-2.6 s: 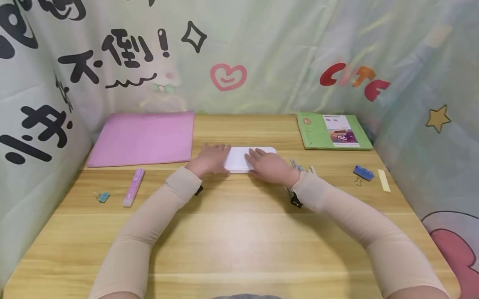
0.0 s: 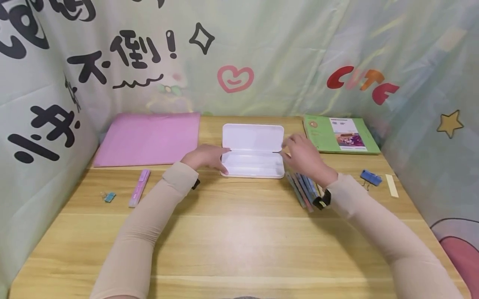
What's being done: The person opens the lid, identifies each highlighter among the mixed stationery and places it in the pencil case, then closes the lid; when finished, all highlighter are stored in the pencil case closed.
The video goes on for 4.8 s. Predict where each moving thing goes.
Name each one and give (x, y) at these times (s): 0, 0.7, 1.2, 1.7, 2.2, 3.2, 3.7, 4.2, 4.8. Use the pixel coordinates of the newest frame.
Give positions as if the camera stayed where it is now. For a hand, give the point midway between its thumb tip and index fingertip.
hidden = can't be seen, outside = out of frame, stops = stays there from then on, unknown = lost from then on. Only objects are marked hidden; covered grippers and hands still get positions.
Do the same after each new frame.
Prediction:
gray-green highlighter: (296, 191) (293, 188) (288, 169) (255, 160) stops
pink highlighter: (303, 194) (303, 194) (303, 194) hidden hidden (303, 194) (282, 163) (256, 158) (255, 161)
right hand: (286, 151) (299, 187) (293, 171) (258, 159) (264, 162) (305, 192) (283, 162) (257, 157) (267, 159)

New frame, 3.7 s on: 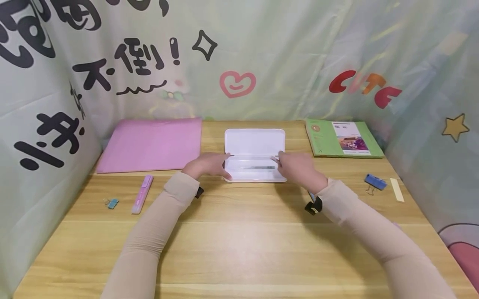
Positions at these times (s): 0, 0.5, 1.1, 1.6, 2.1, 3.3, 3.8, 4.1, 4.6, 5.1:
pink highlighter: (285, 167) (259, 162) stops
blue highlighter: hidden hidden hidden (312, 191) (312, 191) (274, 163) (260, 161) stops
right hand: (286, 166) (260, 161) (271, 163) (315, 183) (316, 188) (277, 162) (266, 160) (269, 163) (309, 177) (319, 186)

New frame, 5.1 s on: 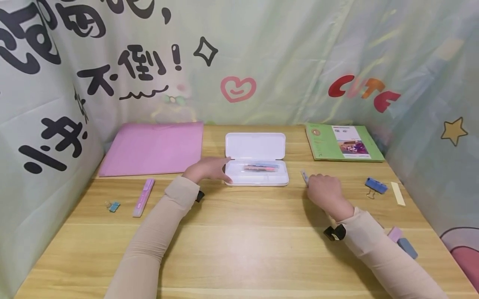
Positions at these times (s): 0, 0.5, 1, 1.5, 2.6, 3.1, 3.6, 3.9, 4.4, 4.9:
light blue highlighter: (312, 188) (300, 177) (265, 168) (259, 167) stops
blue highlighter: hidden hidden hidden hidden (320, 195) (319, 193) (295, 173) (265, 166) (260, 164) (260, 164)
right hand: (319, 189) (311, 183) (278, 168) (270, 167) (323, 185) (323, 195) (303, 176) (278, 166) (270, 164) (272, 166)

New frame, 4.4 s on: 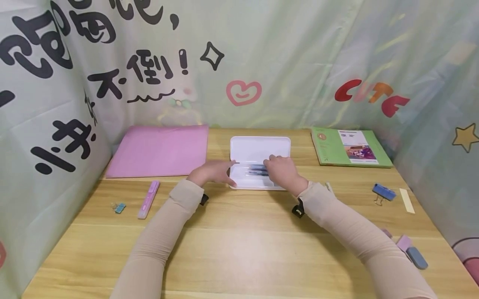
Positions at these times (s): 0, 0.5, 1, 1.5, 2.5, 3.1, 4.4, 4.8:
pale yellow highlighter: hidden hidden hidden (332, 197) (299, 178) (262, 172) stops
pale yellow-green highlighter: (335, 196) (335, 196) (335, 196) (335, 196) (335, 196) (335, 196) (336, 195) (317, 181)
right hand: (274, 168) (277, 169) (300, 175) (335, 191) (303, 179) (267, 171) (344, 196) (325, 183)

